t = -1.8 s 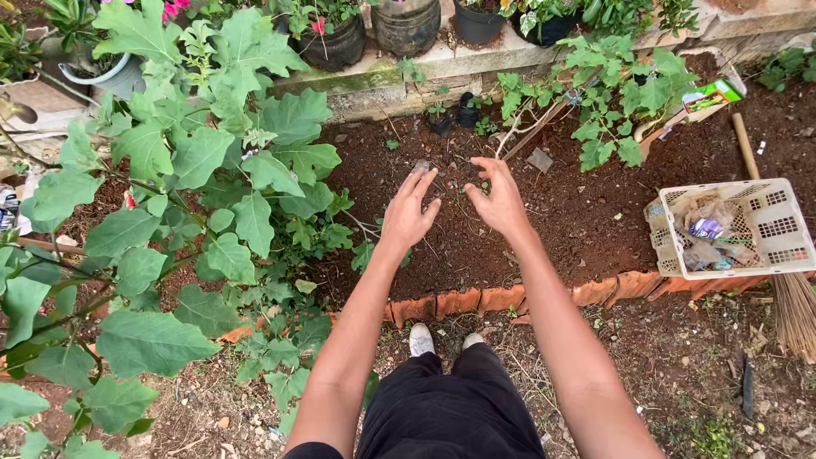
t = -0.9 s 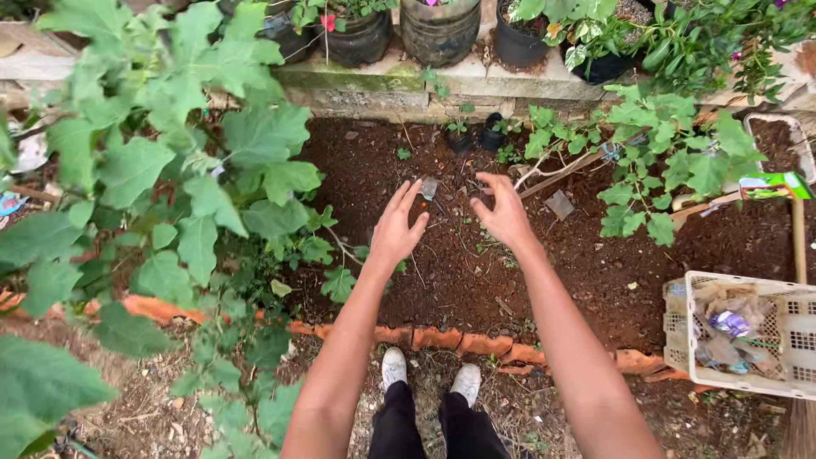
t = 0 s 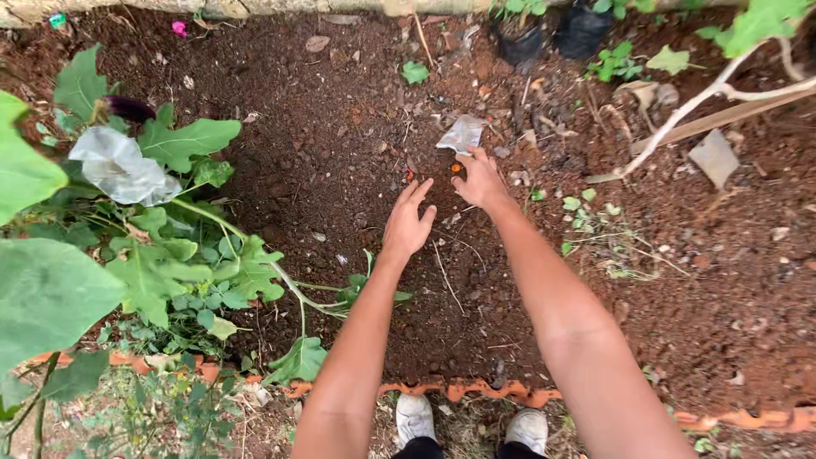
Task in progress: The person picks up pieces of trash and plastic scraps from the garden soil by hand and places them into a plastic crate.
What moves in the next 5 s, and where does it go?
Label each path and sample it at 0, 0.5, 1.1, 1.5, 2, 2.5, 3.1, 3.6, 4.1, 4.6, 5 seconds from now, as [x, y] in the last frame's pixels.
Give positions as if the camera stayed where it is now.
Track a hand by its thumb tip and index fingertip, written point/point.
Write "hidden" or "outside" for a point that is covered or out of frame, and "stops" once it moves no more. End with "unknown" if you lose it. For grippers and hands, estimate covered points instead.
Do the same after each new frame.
crumpled clear plastic scrap: [462, 134] [462, 140] [663, 149] hidden hidden hidden hidden hidden hidden hidden hidden
left hand: [434, 208]/[429, 177] [431, 219]/[419, 183] [530, 320]/[505, 208] unknown
right hand: [453, 185]/[457, 159] [453, 198]/[467, 158] [614, 314]/[669, 199] unknown

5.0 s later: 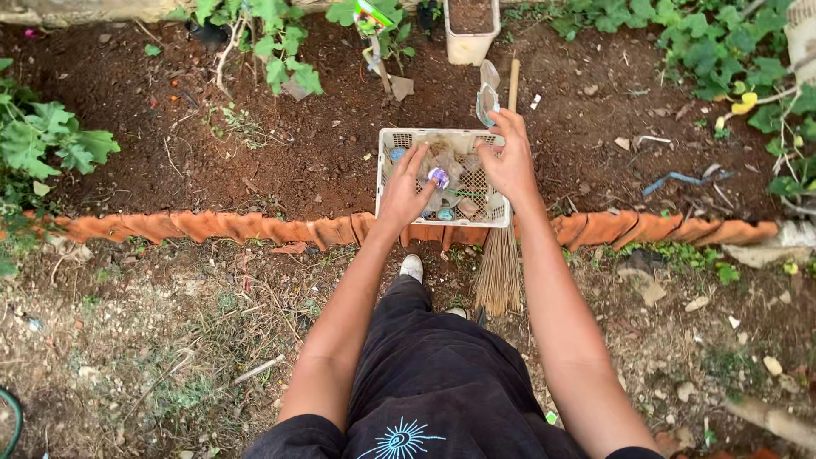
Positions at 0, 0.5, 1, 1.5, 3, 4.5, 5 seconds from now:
crumpled clear plastic scrap: [487, 96] [475, 113] [436, 203] stops
left hand: [434, 183]/[424, 144] [428, 176]/[418, 139] [422, 202]/[415, 172] [422, 176]/[411, 143] [113, 391]/[50, 401] outside outside
right hand: [479, 144]/[491, 113] [466, 146]/[473, 120] [454, 199]/[459, 177] [442, 157]/[446, 123] [136, 344]/[79, 311] outside outside

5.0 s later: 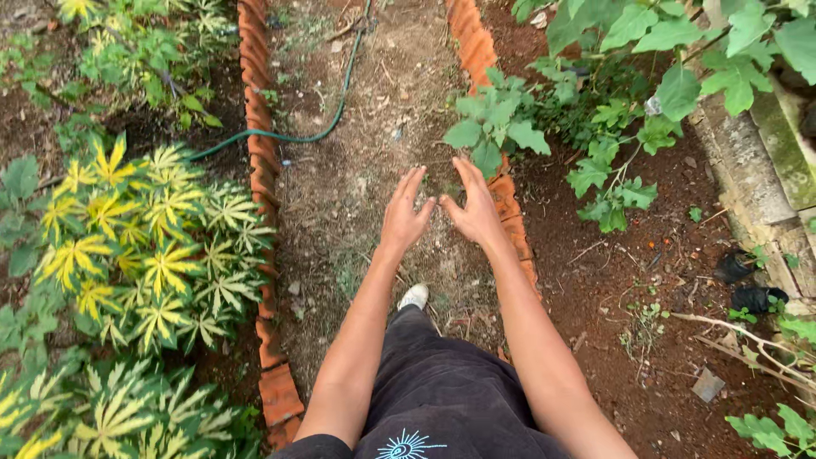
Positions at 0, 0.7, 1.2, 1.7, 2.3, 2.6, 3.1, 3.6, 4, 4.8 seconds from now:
flat grey square plastic piece: [708, 384] [708, 384] [708, 384] [708, 384] [708, 384] [708, 384] [708, 384] [708, 384] [674, 315] [732, 334]
left hand: [433, 200]/[422, 164] [487, 106]/[494, 74] [609, 201]/[643, 180] [678, 333]/[733, 330] [718, 403]/[766, 393] [704, 364]/[742, 350] [637, 304]/[660, 298] [597, 302]/[613, 298] [602, 303]/[619, 299] [624, 318]/[646, 308]
right hand: [442, 198]/[456, 155] [500, 110]/[530, 80] [641, 230]/[700, 229] [692, 380]/[766, 417] outside [753, 421]/outside [646, 331]/[674, 338] [608, 332]/[622, 334] [604, 327]/[626, 336] [604, 331]/[634, 338]

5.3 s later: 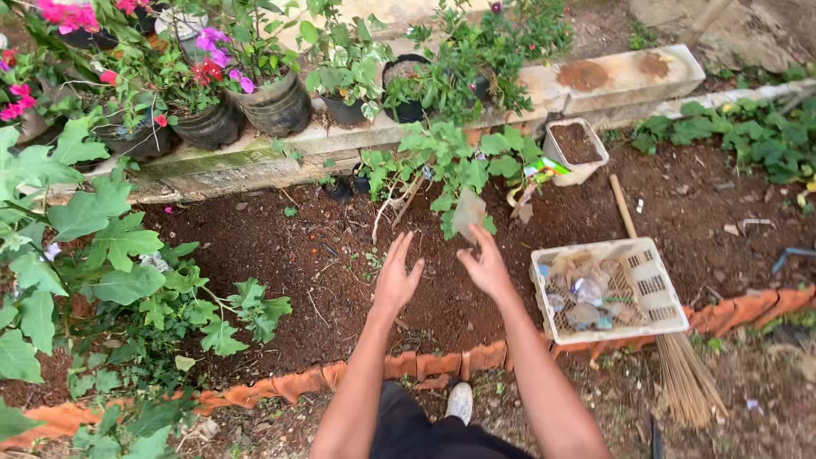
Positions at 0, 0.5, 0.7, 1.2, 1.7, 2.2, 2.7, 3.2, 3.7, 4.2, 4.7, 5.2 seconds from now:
flat grey square plastic piece: [468, 214] [565, 287] [607, 347] outside outside outside [790, 274] [643, 255] [574, 325] stops
left hand: [422, 259]/[408, 228] [475, 307]/[475, 268] [506, 344]/[516, 306] outside outside outside [771, 313]/[770, 281] [672, 301]/[658, 274] [633, 319]/[615, 298] [646, 320]/[629, 295] [678, 264]/[660, 235] [586, 261]/[567, 239]
right hand: [461, 253]/[473, 224] [530, 310]/[558, 285] [560, 363]/[594, 344] outside outside outside [798, 308]/[807, 288] [676, 282]/[671, 260] [631, 312]/[627, 290] [649, 310]/[646, 288] [684, 245]/[685, 214] [594, 244]/[589, 222]

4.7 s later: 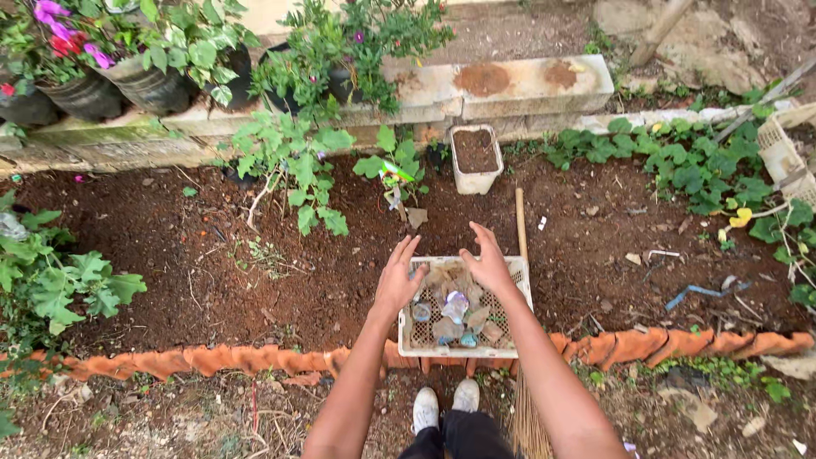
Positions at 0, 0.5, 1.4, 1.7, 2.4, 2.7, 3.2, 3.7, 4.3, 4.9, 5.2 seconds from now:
dirty brown plastic scrap: [417, 217] [417, 217] [417, 217] [392, 216] [409, 255] [412, 274] hidden hidden hidden hidden hidden
left hand: [423, 266]/[415, 235] [386, 254]/[378, 230] [375, 261]/[370, 247] [378, 258]/[374, 244] [391, 280]/[387, 261] [401, 304]/[397, 285] [406, 327]/[402, 302] [423, 331]/[416, 302] [425, 323]/[416, 292] [368, 328]/[372, 294] [374, 342]/[385, 310]
right hand: [462, 252]/[472, 223] [421, 243]/[426, 221] [395, 247]/[396, 238] [393, 250]/[396, 236] [414, 291]/[415, 270] [416, 305]/[421, 285] [429, 325]/[432, 301] [442, 324]/[449, 294] [455, 314]/[471, 284] [392, 331]/[409, 300] [390, 348]/[412, 323]

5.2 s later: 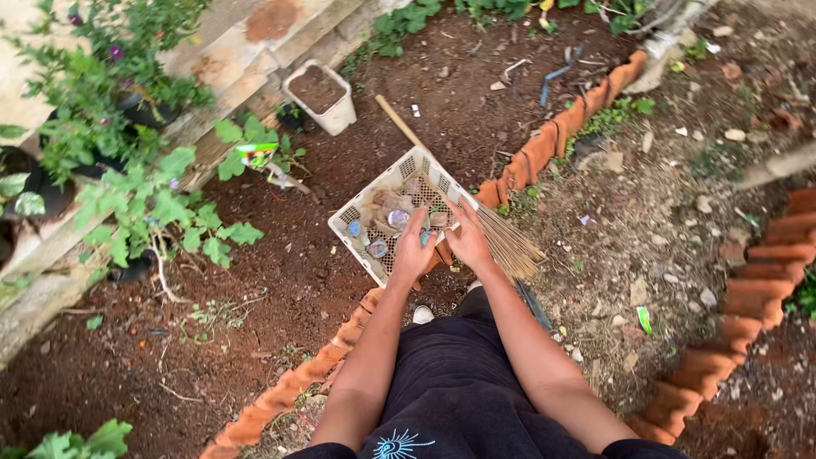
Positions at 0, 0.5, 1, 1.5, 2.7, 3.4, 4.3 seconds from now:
left hand: [434, 234]/[424, 207] [537, 248]/[539, 216] [685, 316]/[709, 288] [780, 254]/[813, 228] outside [765, 75]/[756, 47] [677, 25]/[649, 18]
right hand: [448, 230]/[450, 200] [552, 257]/[572, 224] [706, 323]/[755, 305] [804, 261]/outside outside [769, 63]/[776, 30] [663, 10]/outside

